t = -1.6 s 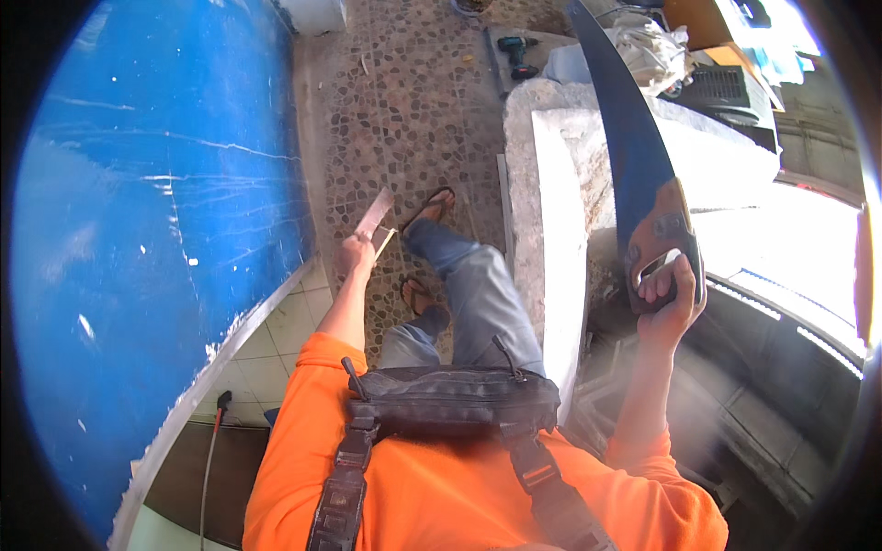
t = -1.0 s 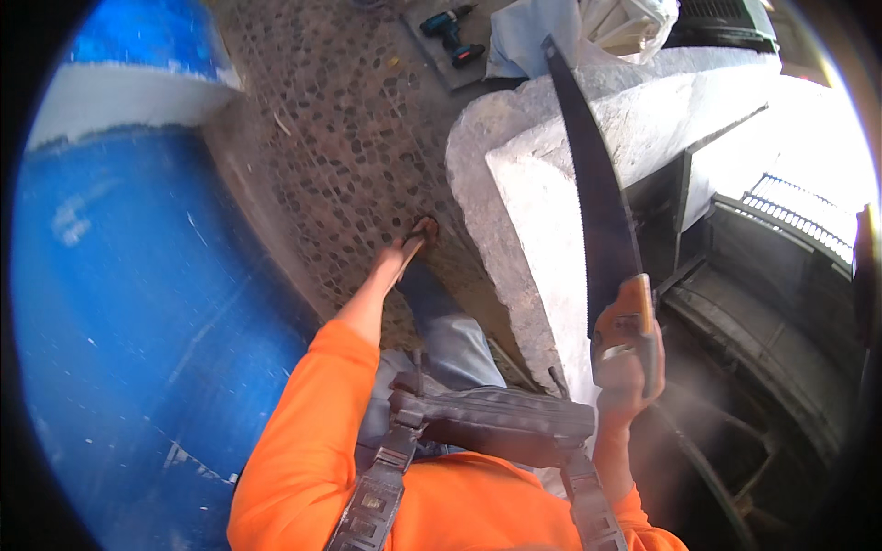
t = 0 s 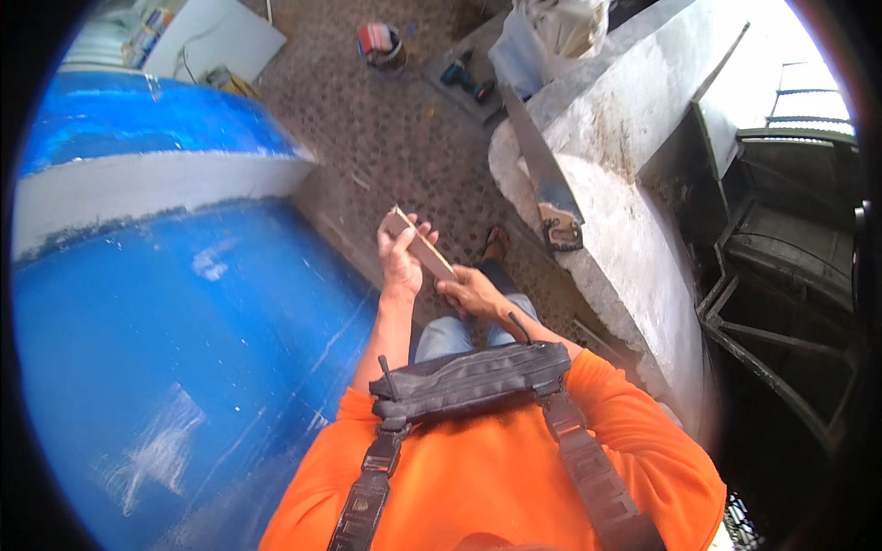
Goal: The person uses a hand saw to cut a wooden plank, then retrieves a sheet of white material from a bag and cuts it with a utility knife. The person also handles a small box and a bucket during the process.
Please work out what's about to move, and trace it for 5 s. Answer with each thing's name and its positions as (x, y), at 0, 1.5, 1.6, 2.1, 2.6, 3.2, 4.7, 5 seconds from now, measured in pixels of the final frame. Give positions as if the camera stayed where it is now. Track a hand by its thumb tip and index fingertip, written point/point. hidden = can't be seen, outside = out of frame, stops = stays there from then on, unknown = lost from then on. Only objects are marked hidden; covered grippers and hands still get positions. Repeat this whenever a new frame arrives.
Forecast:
thin wooden strip: (422, 248) (414, 86) (435, 64) (550, 48) (575, 153) (581, 190) (568, 45) (568, 45)
white sack of scraps: (551, 39) (551, 39) (551, 39) (551, 39) (551, 39) (551, 39) (570, 10) (566, 10)
left hand: (405, 225)/(399, 214) (367, 43)/(373, 58) (396, 22)/(402, 35) (558, 21)/(547, 29) (669, 3)/(683, 2) unknown
right hand: (440, 284)/(440, 285) (418, 120)/(407, 134) (432, 102)/(417, 115) (486, 80)/(474, 82) (531, 169)/(529, 173) (559, 205)/(567, 206) (566, 42)/(576, 47) (567, 44)/(579, 47)

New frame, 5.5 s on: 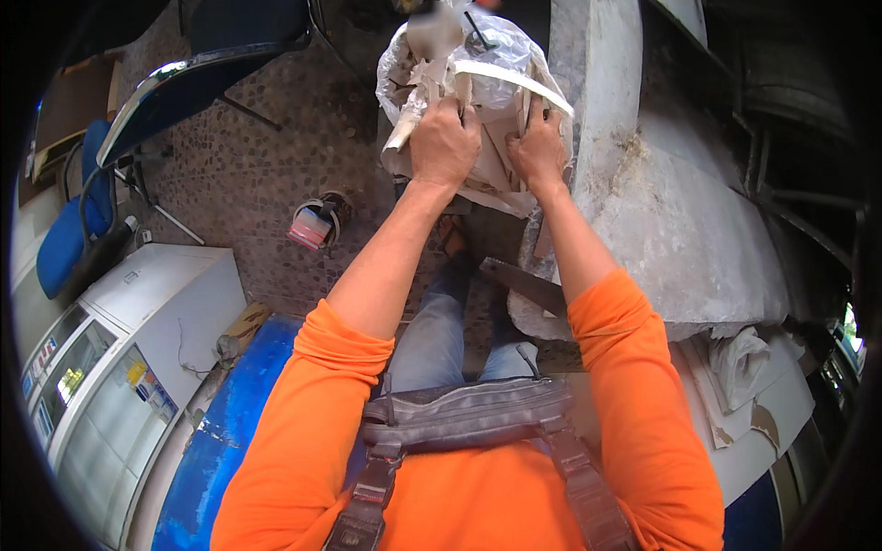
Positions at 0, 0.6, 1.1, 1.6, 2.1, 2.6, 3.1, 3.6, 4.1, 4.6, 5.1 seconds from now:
white sack of scraps: (475, 107) (471, 113) (477, 124) (475, 126) (469, 129) (474, 119) (471, 121) (478, 131) (478, 128) (478, 111) (478, 115)
left hand: (475, 109)/(463, 97) (488, 116)/(479, 97) (480, 90)/(471, 93) (471, 87)/(463, 89) (471, 88)/(464, 83) (481, 104)/(468, 86) (520, 224)/(517, 199) (534, 255)/(534, 221) (520, 253)/(523, 221) (523, 114)/(496, 122) (491, 120)/(481, 119)
right hand: (516, 133)/(538, 98) (522, 140)/(543, 144) (499, 149)/(516, 159) (509, 147)/(512, 150) (507, 132)/(511, 136) (515, 160)/(538, 159) (526, 149)/(544, 150) (531, 154)/(545, 165) (525, 152)/(539, 159) (534, 143)/(527, 122) (545, 121)/(538, 100)

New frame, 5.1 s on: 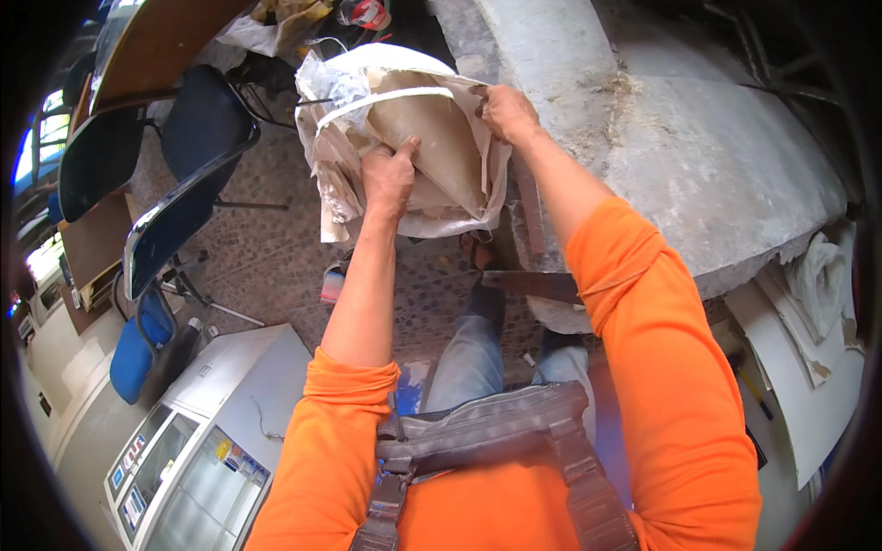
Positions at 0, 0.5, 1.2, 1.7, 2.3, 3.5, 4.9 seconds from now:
white sack of scraps: (402, 141) (411, 142) (400, 146) (397, 149) (395, 142) (415, 130) (433, 128)
white plasterboard sheet: (438, 145) (440, 141) (440, 136) (420, 160) (426, 172) (412, 296) (372, 338)
small white scrap strip: hidden hidden (540, 217) (546, 183) (570, 161) hidden hidden
left hand: (417, 139)/(414, 141) (451, 146)/(434, 166) (481, 192)/(466, 208) (440, 213)/(423, 229) (446, 228)/(439, 234) (337, 400)/(339, 378) (348, 396)/(357, 373)
right hand: (488, 108)/(473, 90) (502, 215)/(508, 208) (496, 228)/(505, 233) (501, 225)/(502, 225) (562, 169)/(580, 155) (482, 210)/(486, 183) (521, 130)/(536, 109)

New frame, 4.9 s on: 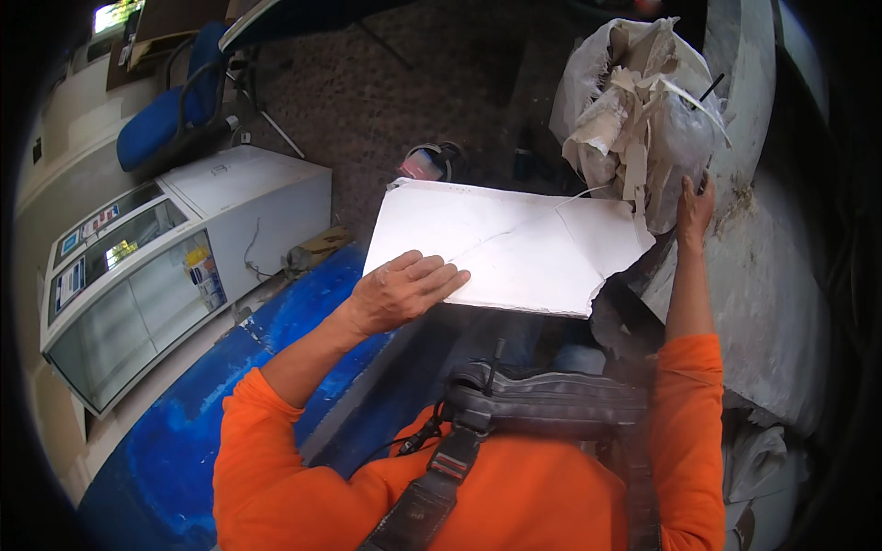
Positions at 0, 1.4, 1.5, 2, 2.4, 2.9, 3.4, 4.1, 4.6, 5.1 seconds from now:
hand saw with wooden handle: (623, 306) (623, 306) (623, 306) (629, 319) (690, 351) (670, 377) (651, 363) hidden hidden hidden
thin wooden strip: hidden (686, 393) (683, 390) (710, 392) stops
white plasterboard sheet: (503, 248) (537, 236) (529, 242) (528, 243) (520, 242) (528, 247) (541, 248) (563, 291) (551, 273) (509, 266)
left hand: (433, 286)/(465, 271) (430, 290)/(460, 273) (433, 296)/(460, 279) (442, 297)/(466, 280) (433, 295)/(459, 277) (442, 299)/(463, 280) (450, 305)/(473, 285) (445, 346)/(472, 326) (443, 346)/(456, 324) (422, 338)/(431, 316)
right hand: (687, 177)/(704, 172) (696, 387)/(701, 385) (691, 386)/(697, 388) (660, 350)/(671, 339) (671, 403)/(675, 399) (655, 383)/(650, 379) (662, 373)/(660, 375) (685, 179)/(685, 171) (677, 164)/(677, 155) (716, 159)/(723, 157)

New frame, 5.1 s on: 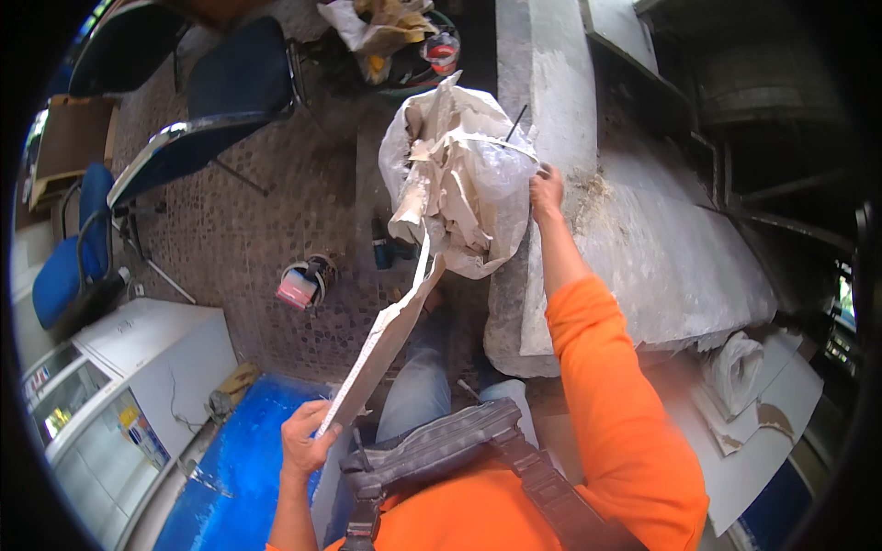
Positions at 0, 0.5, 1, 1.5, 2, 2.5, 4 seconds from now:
white plasterboard sheet: (382, 344) (411, 324) (428, 300) (445, 289) (420, 311) (501, 339) (520, 338)
left hand: (338, 430)/(336, 409) (349, 420)/(350, 396) (372, 389)/(375, 365) (382, 384)/(389, 360) (386, 403)/(400, 376) (456, 377)/(455, 354) (469, 352)/(463, 346)
right hand: (534, 171)/(541, 165) (516, 201)/(521, 203) (532, 182)/(537, 185) (501, 174)/(496, 162) (524, 269)/(507, 263) (537, 361)/(539, 351) (504, 359)/(504, 330)

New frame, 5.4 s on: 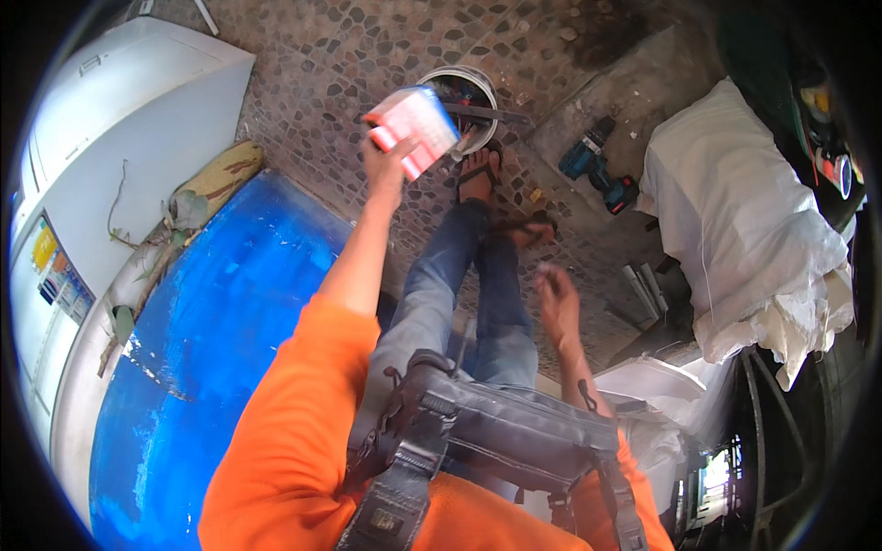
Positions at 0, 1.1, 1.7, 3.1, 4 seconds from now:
small red, white and blue box: (412, 131) (400, 224) (403, 217) (396, 216) (397, 204)
metal try square with red handle: (485, 113) (477, 109) (465, 126) (537, 77) (537, 77)
left hand: (422, 139)/(397, 124) (405, 229)/(392, 232) (406, 224)/(394, 227) (400, 218)/(392, 219) (399, 213)/(389, 212)
right hand: (542, 280)/(543, 269) (520, 123)/(524, 104) (510, 155)/(506, 144) (492, 85)/(481, 82) (460, 84)/(467, 79)

